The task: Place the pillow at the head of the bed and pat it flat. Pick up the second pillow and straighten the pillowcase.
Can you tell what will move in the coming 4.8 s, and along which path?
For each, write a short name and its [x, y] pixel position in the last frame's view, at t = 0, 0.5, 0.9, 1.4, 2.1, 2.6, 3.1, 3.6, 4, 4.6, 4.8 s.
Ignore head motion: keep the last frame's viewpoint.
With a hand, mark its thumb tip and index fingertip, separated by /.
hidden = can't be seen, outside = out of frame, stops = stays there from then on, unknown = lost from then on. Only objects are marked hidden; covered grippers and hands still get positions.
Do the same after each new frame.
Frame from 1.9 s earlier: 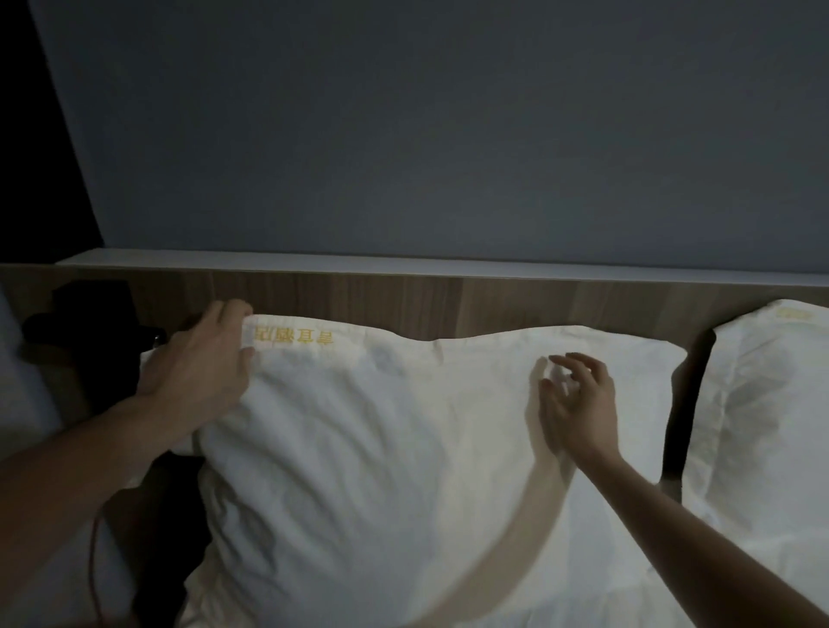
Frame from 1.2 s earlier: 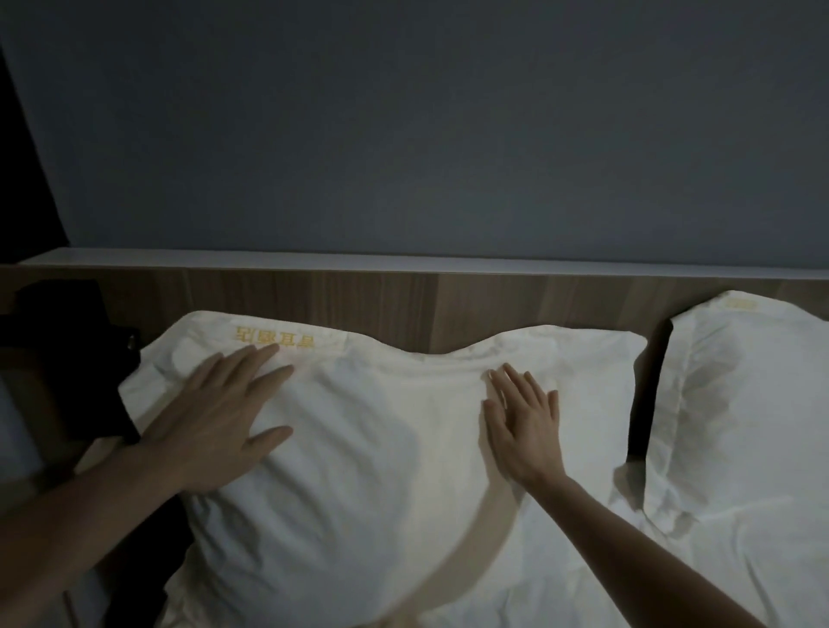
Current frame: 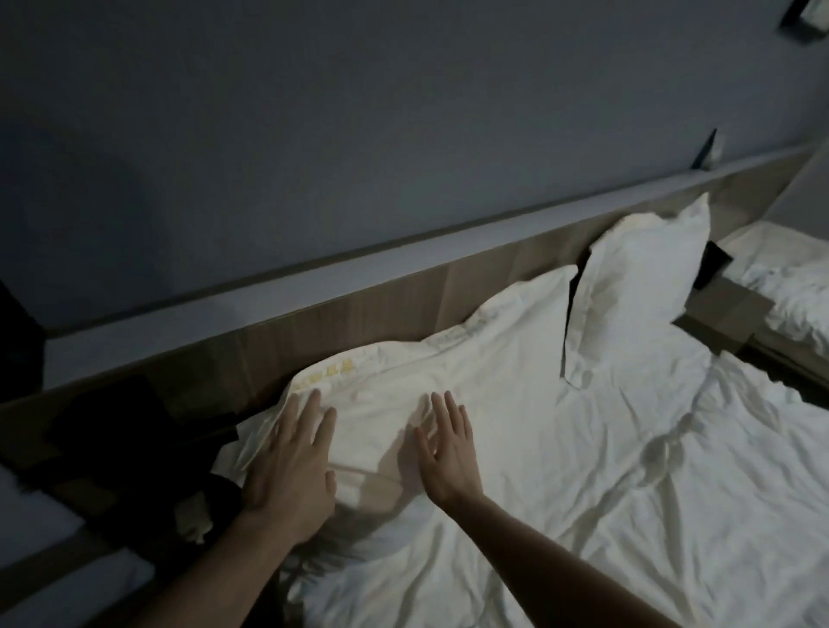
left hand: [322, 490]/[321, 426] [388, 562]/[392, 507] outside unknown
right hand: [419, 421]/[436, 392] [530, 557]/[515, 511] outside unknown

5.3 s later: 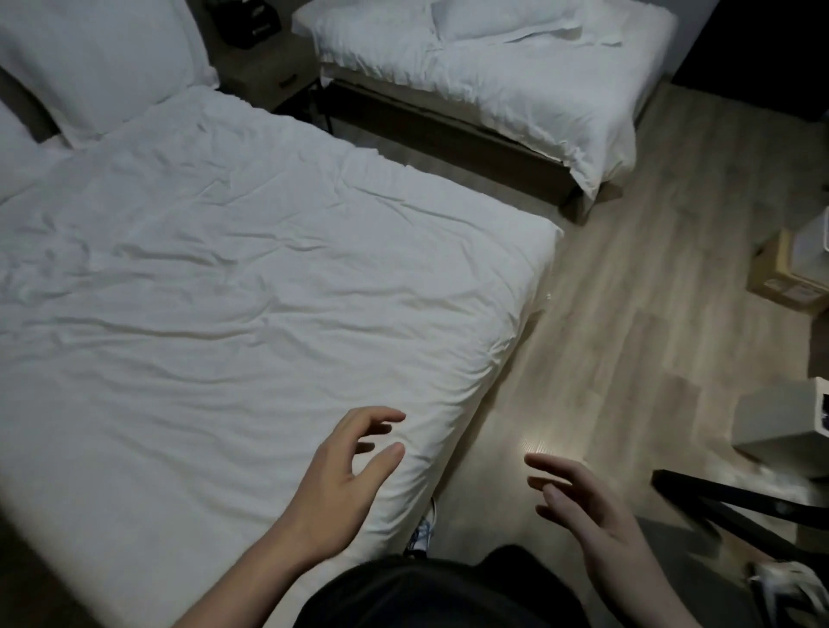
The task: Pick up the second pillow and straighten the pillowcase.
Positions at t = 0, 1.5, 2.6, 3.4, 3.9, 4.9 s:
left hand: [402, 432]/[410, 411] [654, 46]/[655, 40] outside outside outside outside/[449, 4]
right hand: [550, 476]/[531, 451] [731, 36]/[713, 47] outside outside outside outside

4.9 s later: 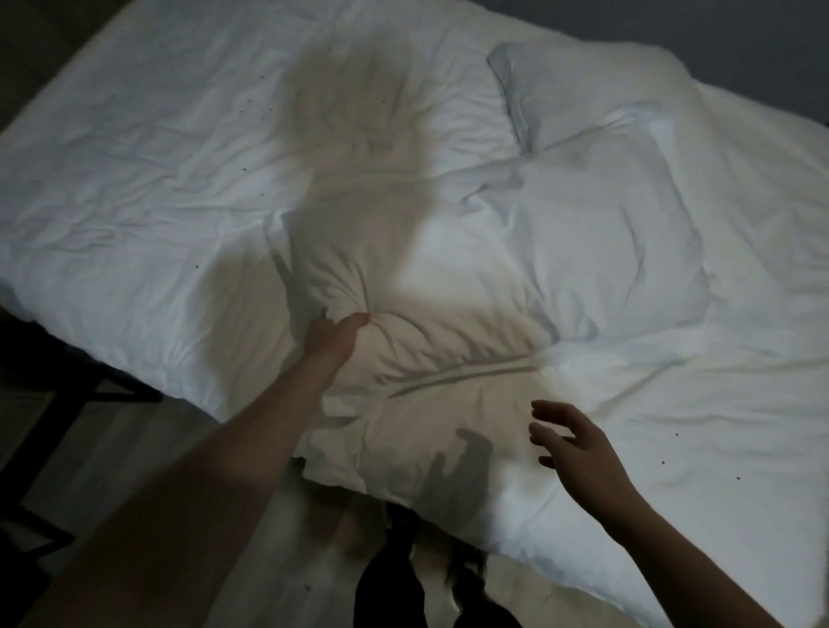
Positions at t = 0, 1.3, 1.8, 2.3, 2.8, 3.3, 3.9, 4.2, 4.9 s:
white pillow with gold lettering: [499, 265] [587, 522] [553, 553] [390, 627] [130, 495] outside outside [71, 230] [91, 245]
left hand: [367, 313]/[336, 316] outside outside outside outside outside outside [14, 271]/[18, 284] outside
right hand: [536, 426]/[532, 403] [681, 541]/[648, 497] [740, 564]/[684, 495] [475, 524]/[488, 550] [10, 423]/[15, 452] outside outside [61, 197]/[40, 177] [31, 163]/[14, 148]

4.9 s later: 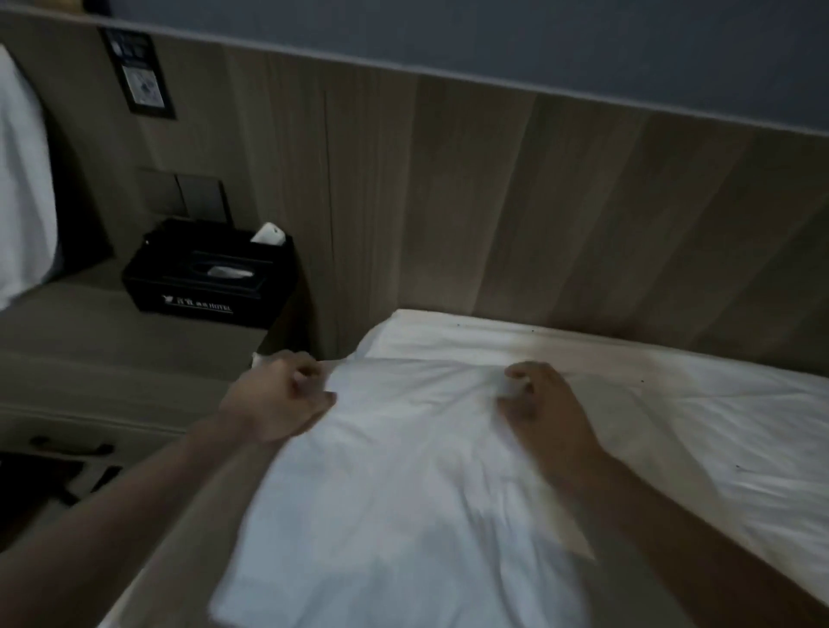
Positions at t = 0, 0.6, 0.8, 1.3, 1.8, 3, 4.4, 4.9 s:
white pillow with gold lettering: [427, 499] [421, 470] [413, 465] [467, 349] [463, 293] [455, 274] [466, 255] [469, 252]
left hand: [336, 395]/[315, 384] [322, 380]/[288, 404] [320, 371]/[282, 394] [329, 246]/[289, 228] [354, 281]/[333, 252] [333, 196]/[327, 159] [350, 142]/[355, 136] [391, 128]/[391, 135]
right hand: [503, 399]/[511, 376] [519, 379]/[531, 388] [526, 375]/[530, 381] [659, 237]/[656, 268] [553, 281]/[551, 281] [592, 213]/[614, 194] [639, 170]/[646, 172] [672, 152]/[673, 150]

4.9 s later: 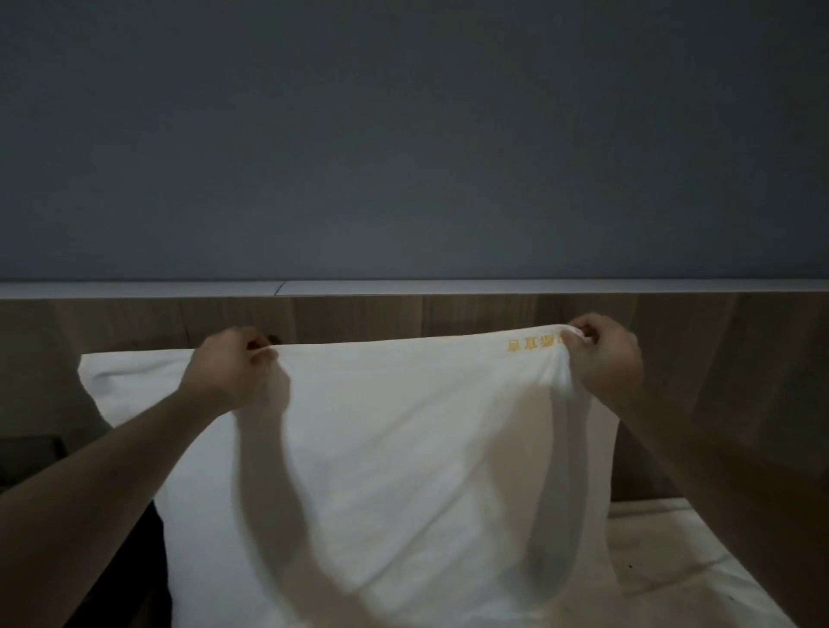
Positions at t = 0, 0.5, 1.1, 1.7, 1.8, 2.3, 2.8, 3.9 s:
white pillow with gold lettering: [382, 486] [377, 498] [368, 506] [372, 515] [374, 516] [380, 522] [370, 533] [373, 503]
left hand: [268, 353]/[269, 359] [199, 458]/[170, 472] [162, 456]/[154, 474] [192, 407]/[176, 383] [208, 411]/[200, 389] [242, 407]/[254, 405] [238, 428]/[232, 423] [294, 370]/[293, 377]
right hand: [569, 332]/[570, 328] [581, 456]/[591, 457] [588, 483]/[579, 507] [527, 397]/[544, 373] [525, 387]/[541, 369] [525, 385]/[531, 391] [520, 391]/[530, 396] [559, 360]/[550, 351]

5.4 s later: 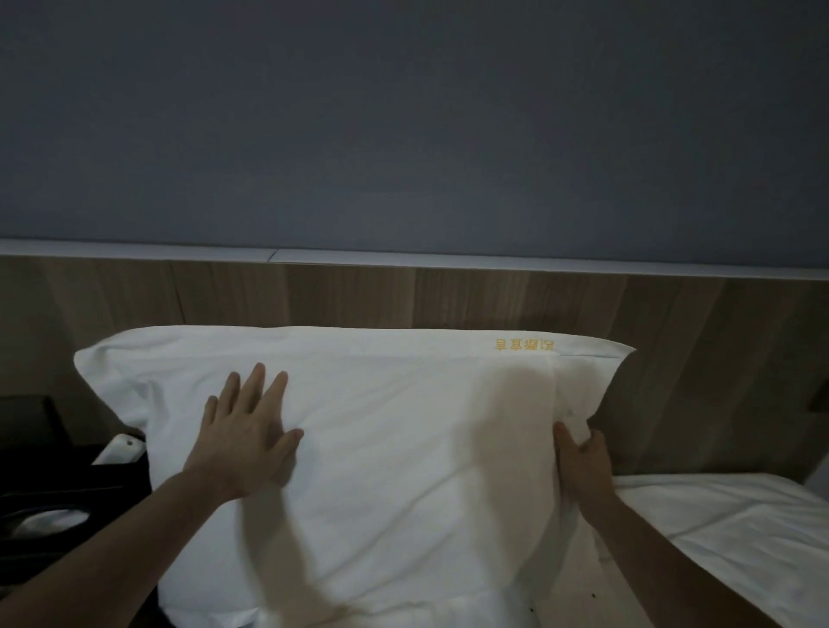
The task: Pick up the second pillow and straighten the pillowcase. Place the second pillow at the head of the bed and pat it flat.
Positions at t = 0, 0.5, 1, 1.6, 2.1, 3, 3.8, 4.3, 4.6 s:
white pillow with gold lettering: [360, 469] [349, 454] stops
left hand: [299, 426]/[280, 371] [301, 623]/[315, 541] outside outside unknown
right hand: [559, 427]/[572, 431] [472, 599]/[492, 553] outside outside unknown

